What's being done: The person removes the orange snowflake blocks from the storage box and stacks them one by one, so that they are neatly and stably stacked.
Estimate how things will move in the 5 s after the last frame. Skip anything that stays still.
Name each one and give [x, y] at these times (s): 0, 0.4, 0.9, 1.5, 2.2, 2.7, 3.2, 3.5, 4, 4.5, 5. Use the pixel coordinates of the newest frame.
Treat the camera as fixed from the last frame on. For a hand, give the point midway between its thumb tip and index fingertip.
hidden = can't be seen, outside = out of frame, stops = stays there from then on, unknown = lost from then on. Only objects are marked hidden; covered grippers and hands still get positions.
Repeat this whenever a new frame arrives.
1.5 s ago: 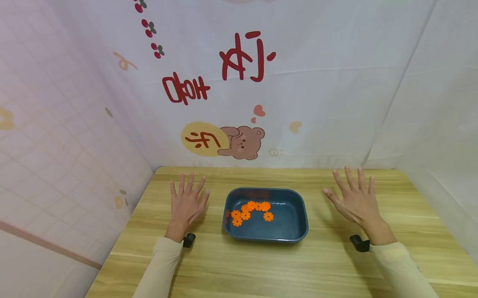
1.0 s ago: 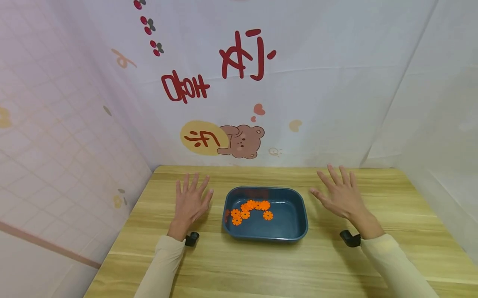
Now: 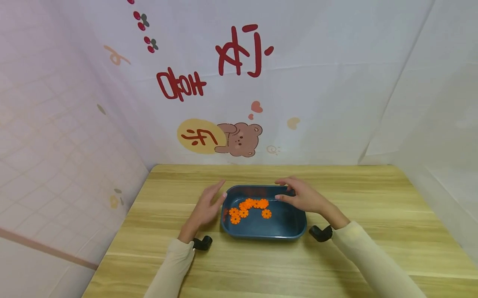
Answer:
orange snowflake block: [267, 214] [267, 214] [267, 214] [267, 214] [266, 212] [267, 213] [268, 213] [268, 210] [277, 196] [302, 186] [318, 192]
right hand: [276, 192] [268, 203] [267, 212] [268, 214] [268, 214] [268, 215] [271, 214] [270, 209] [279, 197] [305, 186] [322, 191]

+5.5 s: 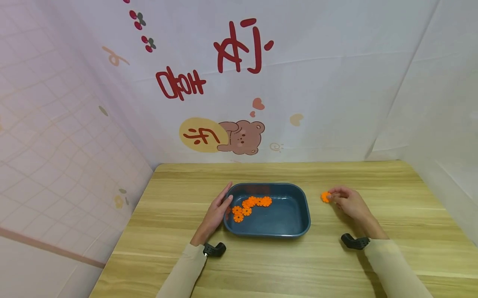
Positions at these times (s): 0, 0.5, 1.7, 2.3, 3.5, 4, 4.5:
right hand: [332, 195] [331, 198] [328, 196] [304, 178] [260, 205] [260, 208] [257, 210]

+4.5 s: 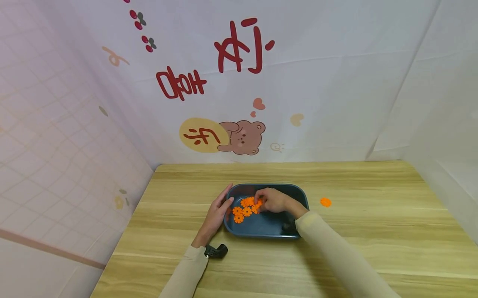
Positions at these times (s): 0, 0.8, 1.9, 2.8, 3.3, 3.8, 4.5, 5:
orange snowflake block: [259, 204] [261, 204] [264, 199] [280, 192] [289, 190] [297, 190] [314, 187] [326, 188]
right hand: [257, 210] [256, 210] [264, 197] [277, 190] [287, 192] [295, 192] [312, 190] [325, 191]

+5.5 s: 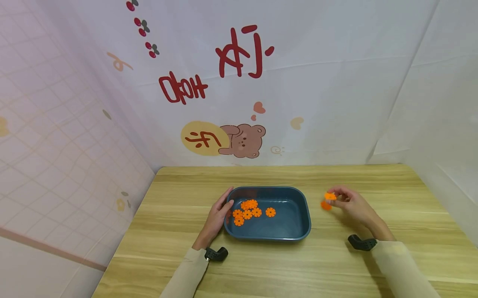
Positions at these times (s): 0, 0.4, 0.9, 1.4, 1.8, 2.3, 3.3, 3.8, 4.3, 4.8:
orange snowflake block: [331, 196] [329, 200] [327, 203] stops
right hand: [329, 200] [328, 203] [326, 206] [325, 207] [325, 207] [325, 208] [325, 201] [308, 186] [279, 196] [271, 208]

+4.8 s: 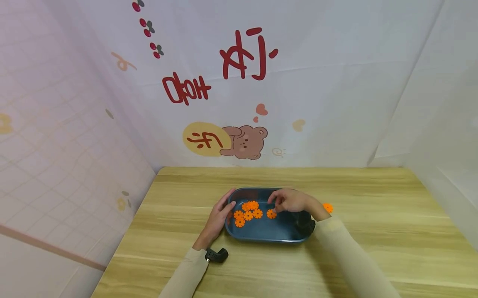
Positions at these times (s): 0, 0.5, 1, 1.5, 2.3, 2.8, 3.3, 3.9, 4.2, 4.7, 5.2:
orange snowflake block: [272, 214] [272, 214] [272, 214] [271, 215] [271, 217] [275, 209] [284, 198] [300, 195] [308, 194] [325, 196] [332, 203]
right hand: [272, 210] [271, 213] [271, 216] [271, 218] [273, 218] [274, 209] [283, 200] [299, 199] [309, 197] [324, 200] [331, 207]

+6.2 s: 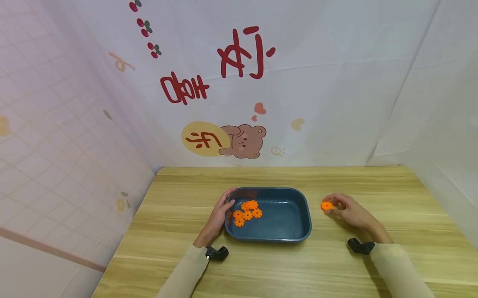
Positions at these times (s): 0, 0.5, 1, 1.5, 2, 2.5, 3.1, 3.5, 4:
right hand: [326, 209] [326, 209] [326, 209] [323, 201] [293, 191] [264, 200] [256, 213] stops

